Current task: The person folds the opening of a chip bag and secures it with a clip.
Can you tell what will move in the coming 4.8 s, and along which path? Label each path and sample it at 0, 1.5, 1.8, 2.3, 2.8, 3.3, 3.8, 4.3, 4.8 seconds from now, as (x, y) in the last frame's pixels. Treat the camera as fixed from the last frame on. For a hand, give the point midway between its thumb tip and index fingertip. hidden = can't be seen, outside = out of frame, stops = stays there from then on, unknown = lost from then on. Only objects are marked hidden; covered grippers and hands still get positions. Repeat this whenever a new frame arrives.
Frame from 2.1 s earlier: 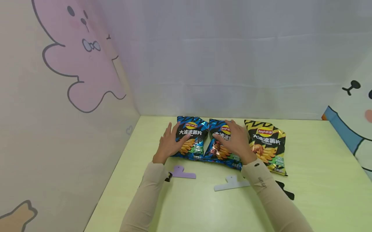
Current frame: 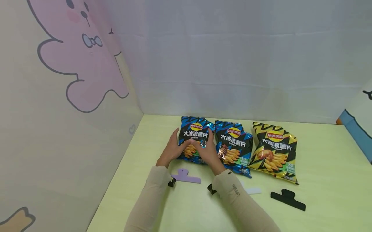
blue Lay's chip bag: (195, 139) (196, 138) (195, 138) (194, 136) (194, 133) (197, 132) (201, 133) (206, 136) (208, 139)
left hand: (184, 133) (184, 135) (183, 134) (182, 131) (182, 129) (184, 128) (189, 129) (193, 132) (196, 135)
right hand: (200, 133) (205, 139) (204, 138) (204, 137) (201, 134) (207, 133) (210, 134) (216, 135) (221, 139)

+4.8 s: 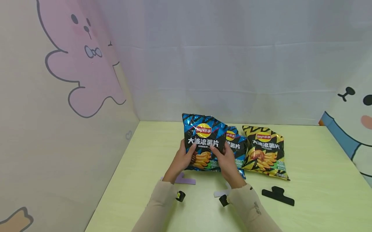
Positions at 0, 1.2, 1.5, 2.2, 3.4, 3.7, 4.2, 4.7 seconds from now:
blue Lay's chip bag: (203, 143) (208, 151) (208, 153) (208, 154) stops
left hand: (192, 140) (196, 148) (196, 148) (193, 141) (208, 131) stops
right hand: (216, 142) (219, 152) (219, 153) (220, 154) (223, 147) (228, 145) stops

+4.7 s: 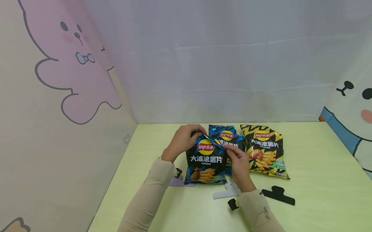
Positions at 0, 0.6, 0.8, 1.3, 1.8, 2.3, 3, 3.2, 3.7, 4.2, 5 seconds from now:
blue Lay's chip bag: (206, 158) (206, 158) (206, 158) (207, 159) (207, 159) (204, 159) (193, 154) (190, 153) (182, 152) (178, 152) (178, 152)
left hand: (203, 134) (204, 135) (204, 136) (209, 137) (207, 139) (204, 138) (189, 132) (186, 132) (179, 132) (175, 132) (175, 133)
right hand: (224, 147) (224, 146) (225, 146) (225, 147) (225, 148) (222, 147) (218, 145) (208, 150) (181, 175) (179, 179) (176, 185)

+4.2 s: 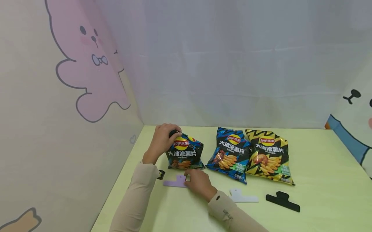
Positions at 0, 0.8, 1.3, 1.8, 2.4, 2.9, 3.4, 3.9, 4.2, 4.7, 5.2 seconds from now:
purple bag clip: (180, 182) (177, 183) (181, 178) (185, 168) (188, 156) (193, 144) (198, 141) (196, 139) (194, 140) (191, 140) (194, 140)
left hand: (181, 133) (181, 134) (181, 134) (181, 133) (181, 133) (180, 133) (181, 134) (180, 135) (177, 134) (175, 134) (172, 130)
right hand: (184, 180) (181, 185) (183, 178) (188, 170) (191, 156) (198, 149) (202, 144) (201, 143) (200, 143) stops

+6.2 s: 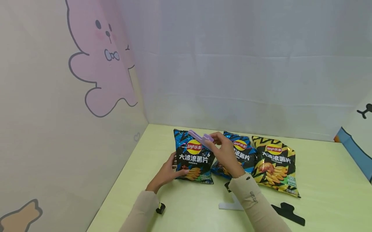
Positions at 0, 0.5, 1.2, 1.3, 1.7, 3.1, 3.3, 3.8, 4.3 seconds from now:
left hand: (183, 159) (183, 159) (180, 156) (180, 156) (180, 153) (178, 149) (181, 146) (193, 143) (208, 144)
right hand: (205, 140) (208, 140) (205, 150) (203, 152) (200, 156) (199, 157) (202, 156) (215, 154) (231, 152)

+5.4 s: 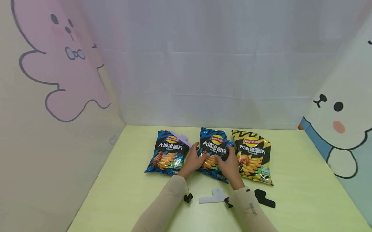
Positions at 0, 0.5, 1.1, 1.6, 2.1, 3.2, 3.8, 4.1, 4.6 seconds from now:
blue Lay's chip bag: (213, 153) (211, 152) (209, 152) (210, 152) (207, 152) (205, 154) stops
left hand: (202, 147) (199, 149) (199, 151) (198, 148) (195, 148) (190, 148) (189, 146) (185, 140) (200, 124)

